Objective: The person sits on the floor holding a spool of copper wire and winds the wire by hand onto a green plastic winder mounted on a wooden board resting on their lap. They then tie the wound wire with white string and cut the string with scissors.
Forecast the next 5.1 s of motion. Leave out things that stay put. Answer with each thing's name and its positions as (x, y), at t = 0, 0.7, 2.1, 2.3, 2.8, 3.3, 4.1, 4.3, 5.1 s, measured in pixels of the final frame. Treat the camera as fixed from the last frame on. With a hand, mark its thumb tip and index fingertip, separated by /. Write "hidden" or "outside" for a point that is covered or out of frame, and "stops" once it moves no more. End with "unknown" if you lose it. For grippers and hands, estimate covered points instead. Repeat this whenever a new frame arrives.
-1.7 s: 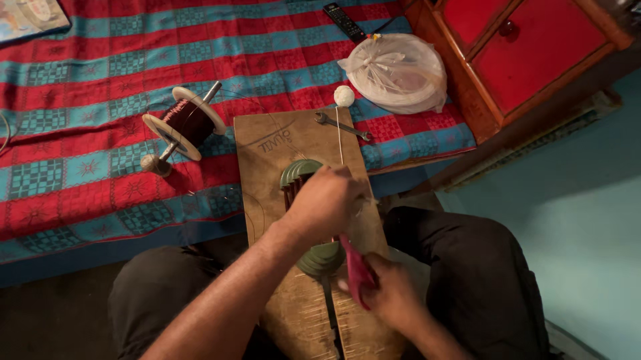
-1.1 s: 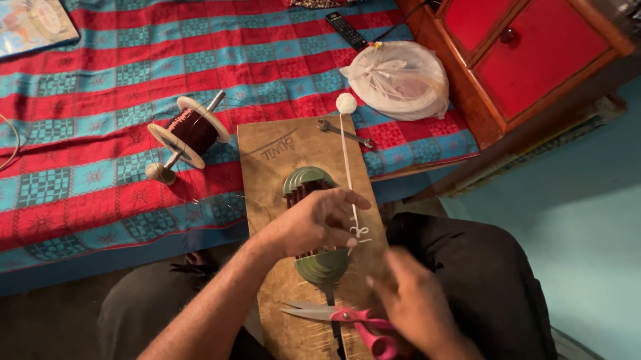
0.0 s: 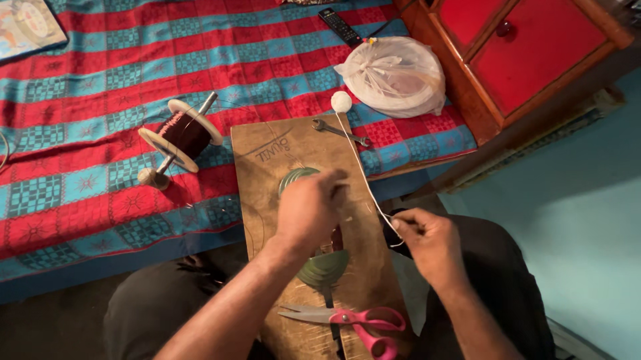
white string: (365, 178) (350, 179) (348, 173) (348, 173) (346, 171) (337, 169) (347, 168) (347, 169) (342, 163)
left hand: (345, 189)/(346, 173) (329, 236)/(330, 239) (316, 235)/(317, 228) (315, 234)/(316, 230) (317, 230)/(318, 223) (338, 234)/(340, 222) (338, 230)/(339, 222) (335, 227)/(340, 216) (339, 236)/(342, 229)
right hand: (394, 223)/(394, 221) (352, 249)/(353, 244) (332, 242)/(330, 228) (327, 237)/(325, 226) (337, 221)/(335, 226) (339, 226)/(338, 220) (334, 240)/(331, 235) (343, 228)/(339, 228) (345, 226)/(339, 233)

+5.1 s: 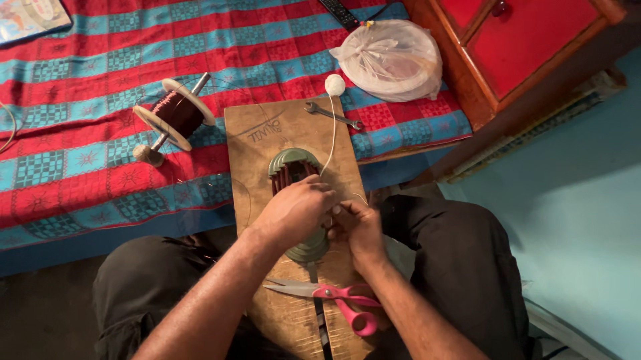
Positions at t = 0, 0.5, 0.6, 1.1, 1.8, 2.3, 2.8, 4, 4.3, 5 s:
left hand: (326, 215)/(330, 209) (323, 216)/(325, 214) (326, 219)/(324, 215) (327, 217)/(326, 218) (324, 195)/(323, 189) (323, 204)/(325, 190) (336, 206)/(337, 198) (325, 217)/(328, 208) (326, 211)/(329, 206) (336, 205)/(343, 187)
right hand: (335, 208)/(330, 215) (338, 202)/(334, 212) (341, 206)/(338, 208) (329, 223)/(327, 226) (340, 214)/(336, 212) (338, 215)/(335, 217) (326, 216)/(326, 211) (335, 213)/(337, 209) stops

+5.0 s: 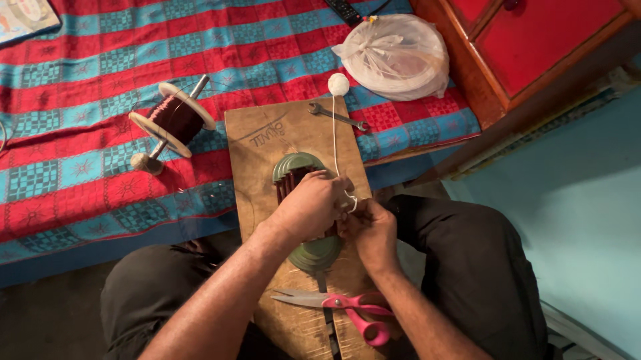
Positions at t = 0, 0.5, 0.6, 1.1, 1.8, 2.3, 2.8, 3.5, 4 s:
pink-handled scissors: (338, 304) (338, 304) (338, 304) (338, 304) (370, 308) (349, 263) (349, 255) (322, 306) (325, 313)
white string: (335, 158) (331, 153) (337, 156) (341, 154) (341, 150) (341, 150) (341, 151) (351, 155) (351, 161)
left hand: (343, 210)/(349, 191) (338, 208)/(342, 188) (342, 206)/(345, 187) (332, 218)/(329, 217) (340, 208)/(342, 206) (348, 211)/(346, 209) (349, 217)/(348, 209) (355, 224)/(356, 212) (354, 237)/(352, 230)
right hand: (345, 213)/(346, 214) (341, 233)/(339, 226) (341, 224)/(342, 219) (361, 228)/(362, 220) (381, 344)/(378, 335) (338, 274)/(349, 285) (341, 261)/(351, 279) (359, 328)/(352, 301) (371, 164)/(353, 169)

